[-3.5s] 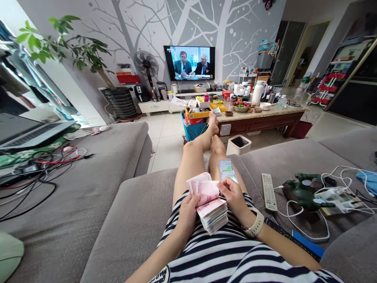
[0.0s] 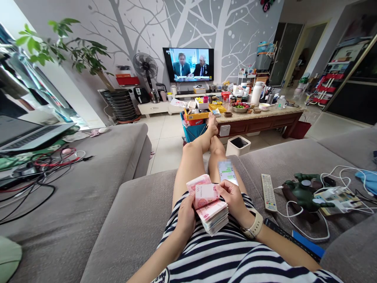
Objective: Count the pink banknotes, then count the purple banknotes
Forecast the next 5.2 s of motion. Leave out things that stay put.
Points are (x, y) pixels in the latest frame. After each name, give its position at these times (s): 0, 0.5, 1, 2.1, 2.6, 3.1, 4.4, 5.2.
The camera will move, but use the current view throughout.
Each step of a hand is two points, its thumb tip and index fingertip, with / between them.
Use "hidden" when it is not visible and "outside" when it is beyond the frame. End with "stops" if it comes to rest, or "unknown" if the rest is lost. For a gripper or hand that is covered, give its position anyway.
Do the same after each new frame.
stack of pink and purple banknotes: (209, 206) (208, 205) (209, 206) (208, 206) (209, 205) (209, 205) (207, 194) (205, 198)
left hand: (196, 192)/(203, 192) (197, 193)/(202, 195) (201, 194)/(205, 191) (195, 193)/(201, 191) (196, 195)/(201, 195) (199, 192)/(204, 191) (191, 178)/(198, 179) (191, 188)/(198, 185)
right hand: (216, 187)/(218, 194) (218, 185)/(217, 194) (215, 186)/(219, 191) (215, 188)/(218, 194) (215, 187)/(218, 194) (216, 185)/(219, 193) (208, 169)/(213, 174) (208, 179)/(211, 183)

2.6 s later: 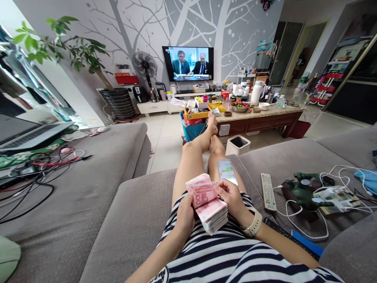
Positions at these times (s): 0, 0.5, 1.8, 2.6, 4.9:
stack of pink and purple banknotes: (208, 204) (208, 204) (206, 193) (205, 197) (206, 196)
left hand: (195, 194)/(201, 195) (199, 191)/(203, 191) (191, 178)/(197, 178) (191, 187)/(197, 184) (192, 185)/(198, 183)
right hand: (215, 186)/(217, 193) (215, 184)/(218, 192) (207, 169)/(213, 174) (208, 179)/(211, 182) (210, 175)/(211, 179)

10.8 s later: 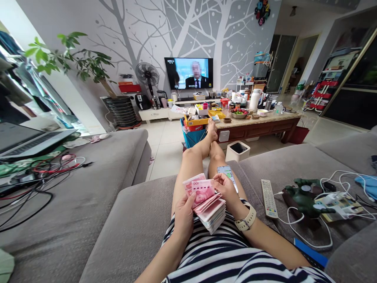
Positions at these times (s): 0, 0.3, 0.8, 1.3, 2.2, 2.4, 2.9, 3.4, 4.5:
left hand: (197, 193)/(199, 191) (193, 192)/(197, 188) (190, 193)/(196, 191) (193, 192)/(198, 190) (193, 191)/(197, 188) (190, 191)/(195, 188) (190, 191)/(196, 188) (190, 192)/(197, 189) (194, 194)/(200, 200)

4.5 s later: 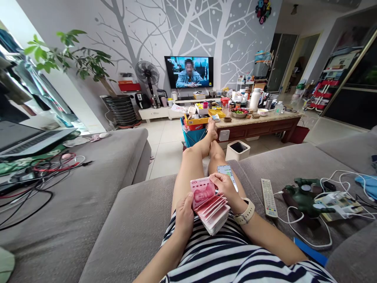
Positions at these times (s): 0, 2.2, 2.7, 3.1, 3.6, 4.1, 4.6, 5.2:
stack of pink and purple banknotes: (209, 205) (196, 199) (196, 198) (196, 199) (213, 189) (212, 196) stops
right hand: (210, 176)/(213, 186) (193, 203)/(189, 199) (193, 203)/(189, 199) (193, 204)/(190, 200) (210, 191)/(204, 187) (213, 184)/(210, 180) (217, 177)/(203, 181) (215, 175)/(201, 186)

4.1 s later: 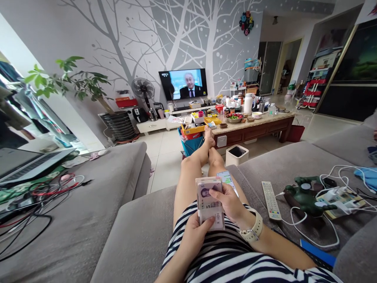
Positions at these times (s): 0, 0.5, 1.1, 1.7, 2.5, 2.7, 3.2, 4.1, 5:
stack of pink and purple banknotes: (210, 204) (213, 199) (212, 201) (212, 200) (212, 201) (212, 202) (212, 199) (213, 194) (213, 198)
left hand: (215, 216)/(215, 212) (206, 213)/(198, 211) (212, 224)/(204, 197) (211, 225)/(202, 197) (211, 228)/(203, 198) (206, 221)/(199, 198) (187, 200)/(192, 194) (207, 197)/(212, 191) (213, 214)/(216, 225)
right hand: (209, 192)/(207, 188) (214, 185)/(201, 190) (213, 183)/(199, 195) stops

